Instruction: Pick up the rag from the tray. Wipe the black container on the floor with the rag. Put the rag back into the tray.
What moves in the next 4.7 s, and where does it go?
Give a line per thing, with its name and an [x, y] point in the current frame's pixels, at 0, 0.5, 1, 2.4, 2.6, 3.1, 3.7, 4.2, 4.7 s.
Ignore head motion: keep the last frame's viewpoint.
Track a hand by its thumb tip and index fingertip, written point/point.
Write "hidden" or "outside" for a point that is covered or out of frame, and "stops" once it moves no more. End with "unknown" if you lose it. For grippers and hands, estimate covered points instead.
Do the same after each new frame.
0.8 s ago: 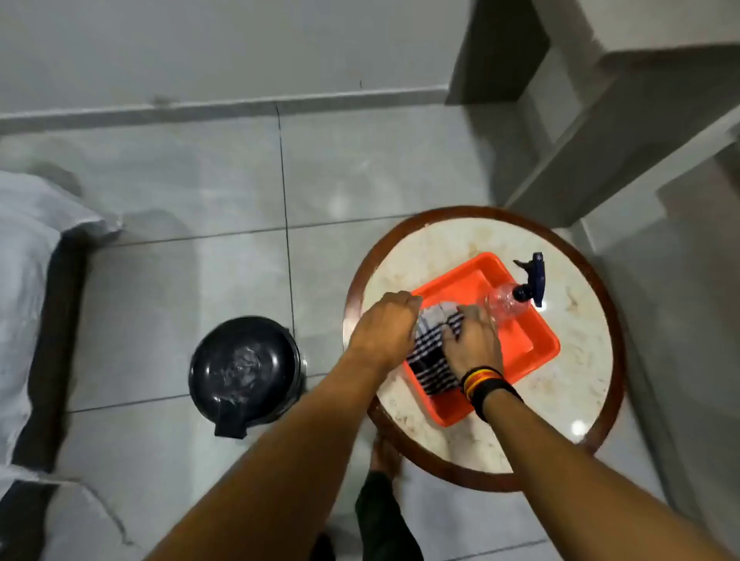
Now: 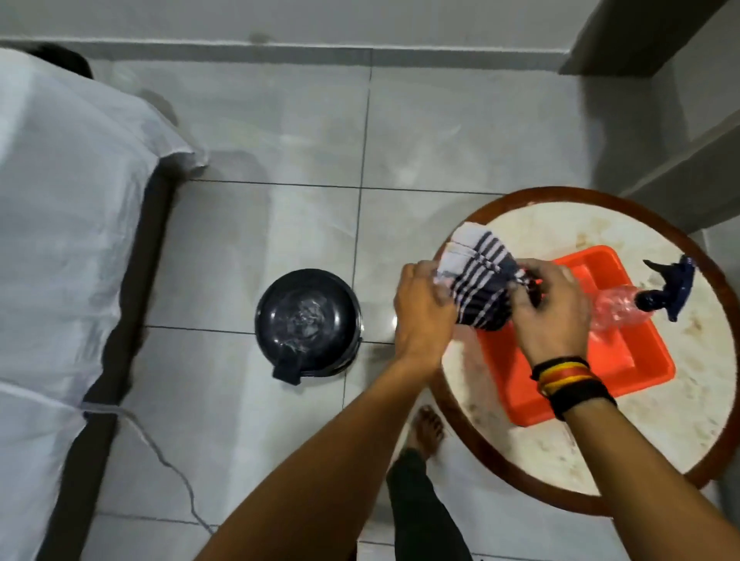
black and white striped rag: [480, 278] [308, 339] [300, 302] [304, 339] [309, 342] [331, 319] [333, 286] [317, 339] [320, 335]
left hand: [436, 281]/[438, 268] [300, 360]/[293, 356] [302, 375]/[264, 342] [302, 376]/[276, 343] [305, 390]/[272, 355] [285, 366]/[299, 292] [292, 360]/[301, 289] [299, 327]/[293, 292] [311, 335]/[314, 332]
right hand: [519, 291]/[518, 267] [322, 310]/[313, 302] [280, 307]/[296, 281] [291, 355]/[290, 329] [307, 365]/[288, 350] [330, 341]/[327, 314] [325, 292]/[336, 269] [328, 339]/[353, 325] [316, 333]/[323, 333]

